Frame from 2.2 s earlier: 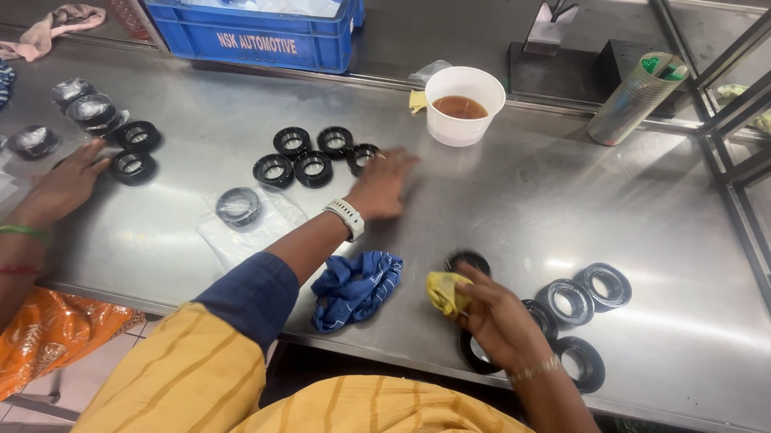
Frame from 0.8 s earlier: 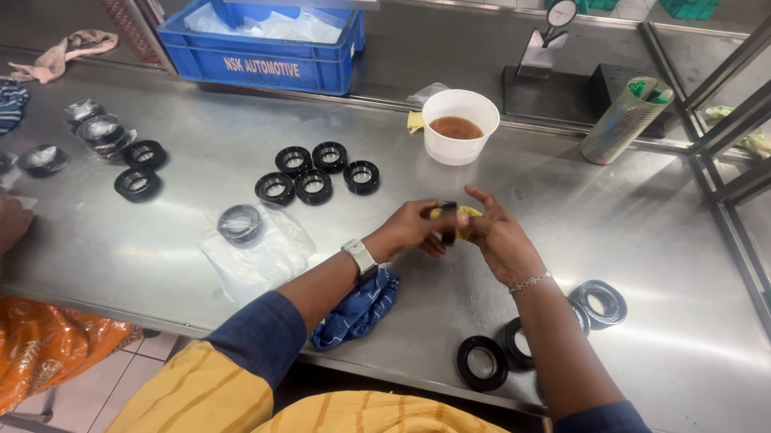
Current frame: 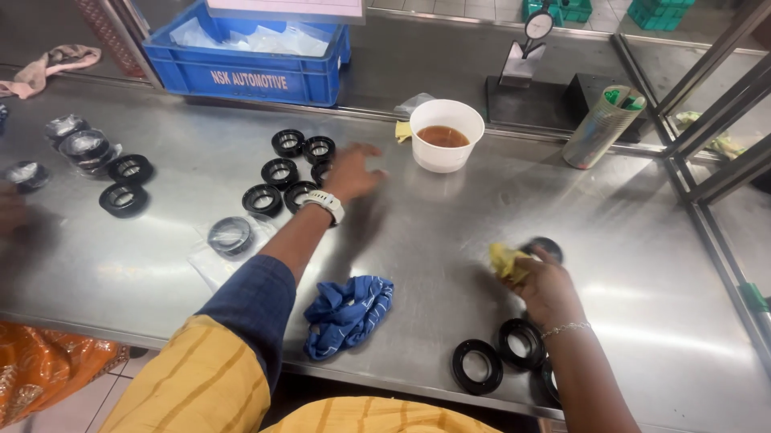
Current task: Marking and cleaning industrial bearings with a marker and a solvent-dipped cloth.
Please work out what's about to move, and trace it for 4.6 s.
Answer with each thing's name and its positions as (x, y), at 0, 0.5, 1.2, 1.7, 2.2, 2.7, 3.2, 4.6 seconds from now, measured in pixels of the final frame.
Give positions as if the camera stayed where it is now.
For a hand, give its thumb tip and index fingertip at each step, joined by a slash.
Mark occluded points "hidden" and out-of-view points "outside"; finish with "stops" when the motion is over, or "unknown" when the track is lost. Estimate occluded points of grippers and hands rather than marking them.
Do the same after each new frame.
yellow cleaning cloth: (508, 263) (486, 224) (439, 194) (457, 207) (535, 311) (498, 245) (473, 229) (395, 280)
black ring bearing: (364, 179) (337, 164) stops
black ring bearing: (542, 253) (427, 228) (425, 195) (432, 203) (385, 190) (353, 181) stops
black ring bearing: (544, 308) (544, 308) (544, 308) (544, 308) (544, 308) (444, 232) (454, 216) (406, 191)
left hand: (385, 180)/(377, 155) (441, 256)/(436, 219) (452, 216)/(442, 189) (444, 190)/(442, 191) (391, 205)/(387, 177) (457, 262)/(452, 222) (469, 253)/(470, 204) (402, 171)/(411, 187)
right hand: (522, 259)/(529, 247) (492, 217)/(493, 201) (446, 195)/(441, 174) (452, 202)/(456, 173) (555, 306)/(546, 305) (503, 239)/(509, 222) (474, 224)/(480, 202) (402, 274)/(388, 245)

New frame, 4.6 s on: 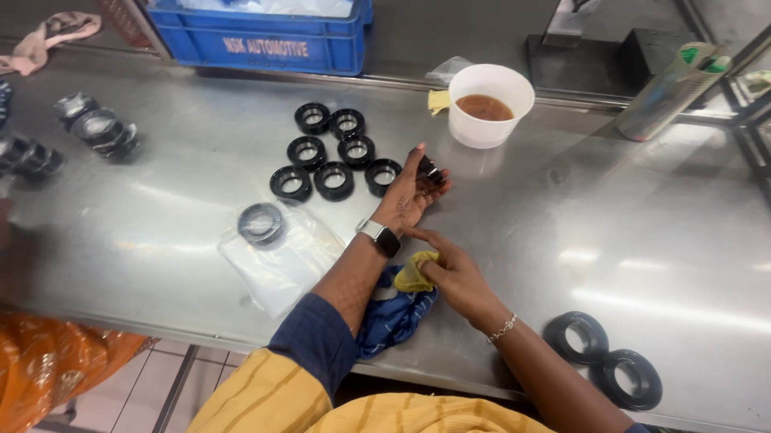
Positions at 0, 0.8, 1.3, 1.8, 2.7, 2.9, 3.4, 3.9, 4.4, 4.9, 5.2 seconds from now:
yellow cleaning cloth: (417, 272) (512, 300) (565, 372) (574, 255) (531, 238) (522, 235) (613, 376) (534, 313) (534, 240) (525, 224) (526, 229)
black ring bearing: (430, 174) (419, 168) (398, 166) (366, 132) stops
black ring bearing: (576, 338) (578, 341) (580, 343) (511, 251) (560, 233) (538, 231) (426, 195) (364, 176) stops
black ring bearing: (630, 379) (630, 379) (630, 379) (630, 379) hidden hidden hidden (537, 278) (494, 221) (504, 230) (501, 226)
left hand: (421, 147)/(431, 165) (437, 159)/(423, 152) (415, 187)/(400, 146) (510, 281)/(508, 229) (524, 276)/(530, 202) (515, 236)/(504, 212) (435, 201)/(421, 167) (488, 278)/(506, 205) (508, 254)/(510, 207) (520, 254)/(509, 204) (522, 255)/(512, 210)
right hand: (425, 265)/(409, 232) (522, 288)/(514, 254) (581, 353)/(565, 336) (579, 249)/(592, 224) (538, 231)/(536, 205) (524, 230)/(528, 201) (627, 378)/(621, 351) (553, 302)/(542, 277) (537, 231)/(547, 210) (527, 222)/(530, 197) (524, 224)/(527, 201)

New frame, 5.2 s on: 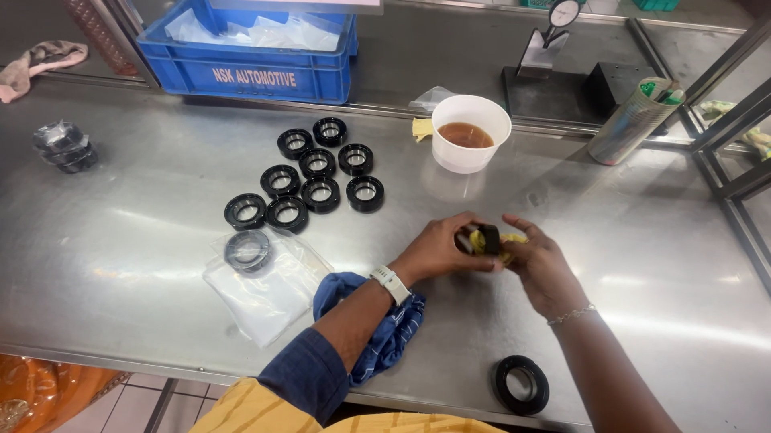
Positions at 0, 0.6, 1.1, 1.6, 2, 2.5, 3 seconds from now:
yellow cleaning cloth: (505, 244) (542, 407) (520, 284) (512, 254) (507, 250) (496, 245) (521, 237)
black ring bearing: (481, 239) (400, 196) (378, 195) stops
black ring bearing: (520, 385) (519, 378) (472, 278) (496, 252) (487, 247) (475, 245) (383, 185)
left hand: (502, 268)/(492, 226) (414, 214)/(407, 184) (466, 314)/(490, 263) (501, 280)/(500, 231) (504, 277)/(494, 234) (491, 230)/(489, 230) (398, 194)/(385, 170)
right hand: (503, 240)/(505, 218) (539, 384)/(530, 373) (529, 276)/(524, 252) (514, 248)/(516, 227) (509, 246)/(509, 225) (489, 245)/(492, 212) (521, 238)/(534, 205)

